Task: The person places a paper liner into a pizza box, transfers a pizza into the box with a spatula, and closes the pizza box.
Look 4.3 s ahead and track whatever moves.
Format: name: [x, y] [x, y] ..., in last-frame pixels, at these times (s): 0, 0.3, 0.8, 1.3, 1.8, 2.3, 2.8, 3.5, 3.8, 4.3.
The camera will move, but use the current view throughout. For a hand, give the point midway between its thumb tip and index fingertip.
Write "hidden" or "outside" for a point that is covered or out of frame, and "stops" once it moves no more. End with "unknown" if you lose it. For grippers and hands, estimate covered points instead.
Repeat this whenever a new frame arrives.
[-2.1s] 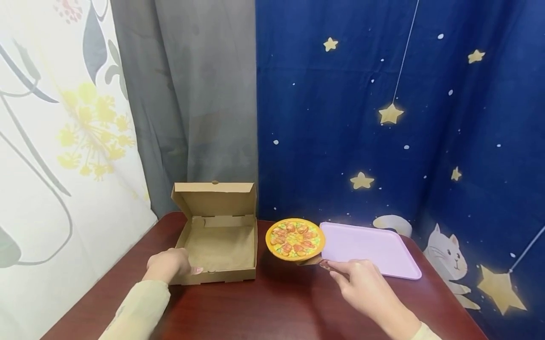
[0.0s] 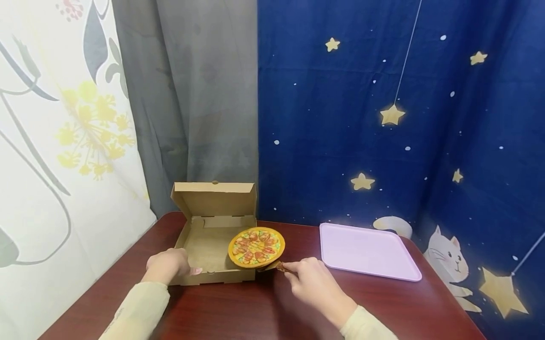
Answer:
round toy pizza: [256, 247] [255, 246] [249, 245] [239, 246] [231, 241] [225, 243] [217, 244] [215, 245] stops
metal spatula with wooden handle: [272, 266] [270, 265] [265, 262] [254, 261] [244, 255] [239, 251] [233, 252] [241, 249] [247, 251] [254, 252]
right hand: [278, 270] [276, 268] [268, 266] [256, 265] [251, 259] [243, 254] [241, 253] [255, 250] [264, 253] [268, 254]

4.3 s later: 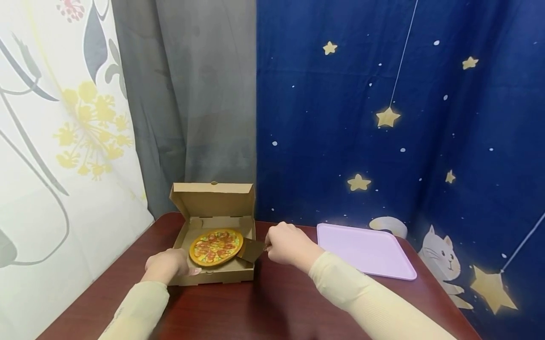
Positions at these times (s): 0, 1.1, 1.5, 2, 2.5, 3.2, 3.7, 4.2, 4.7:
metal spatula with wooden handle: [253, 250] [265, 250] [265, 250] [265, 257] [267, 259] [290, 246] [293, 247] [307, 247] [324, 250]
left hand: [187, 266] [186, 267] [185, 267] [181, 268] [174, 270] [179, 270] [179, 270] [179, 270] [183, 268]
right hand: [266, 253] [279, 260] [282, 265] [283, 272] [286, 276] [308, 271] [313, 271] [328, 271] [342, 273]

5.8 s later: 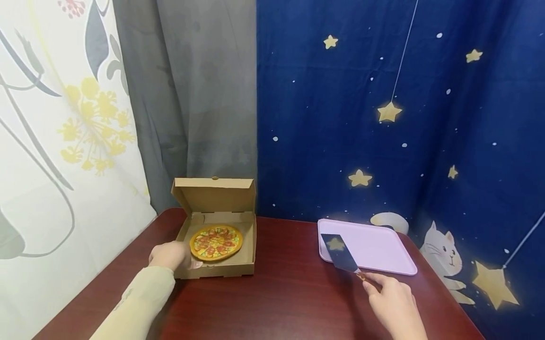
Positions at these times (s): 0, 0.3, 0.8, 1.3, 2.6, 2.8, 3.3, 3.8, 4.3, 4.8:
metal spatula with wooden handle: [344, 259] [347, 264] [348, 270] [350, 271] [369, 271] [370, 270] [372, 268] [375, 265] [378, 263] [380, 260]
right hand: [361, 280] [362, 285] [363, 291] [365, 299] [383, 297] [384, 297] [385, 292] [388, 288] [389, 283] [393, 276]

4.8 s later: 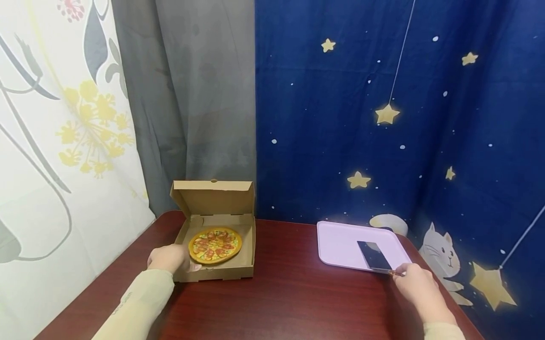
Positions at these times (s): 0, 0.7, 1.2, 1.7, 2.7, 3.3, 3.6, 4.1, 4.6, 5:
metal spatula with wooden handle: [379, 262] [380, 256] [384, 254] [386, 254] hidden [394, 254] stops

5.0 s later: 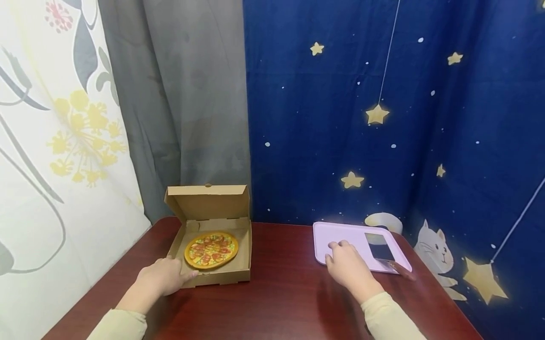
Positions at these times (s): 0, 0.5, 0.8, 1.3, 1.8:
right hand: [325, 253] [320, 253] [313, 255] [295, 259] [268, 257]

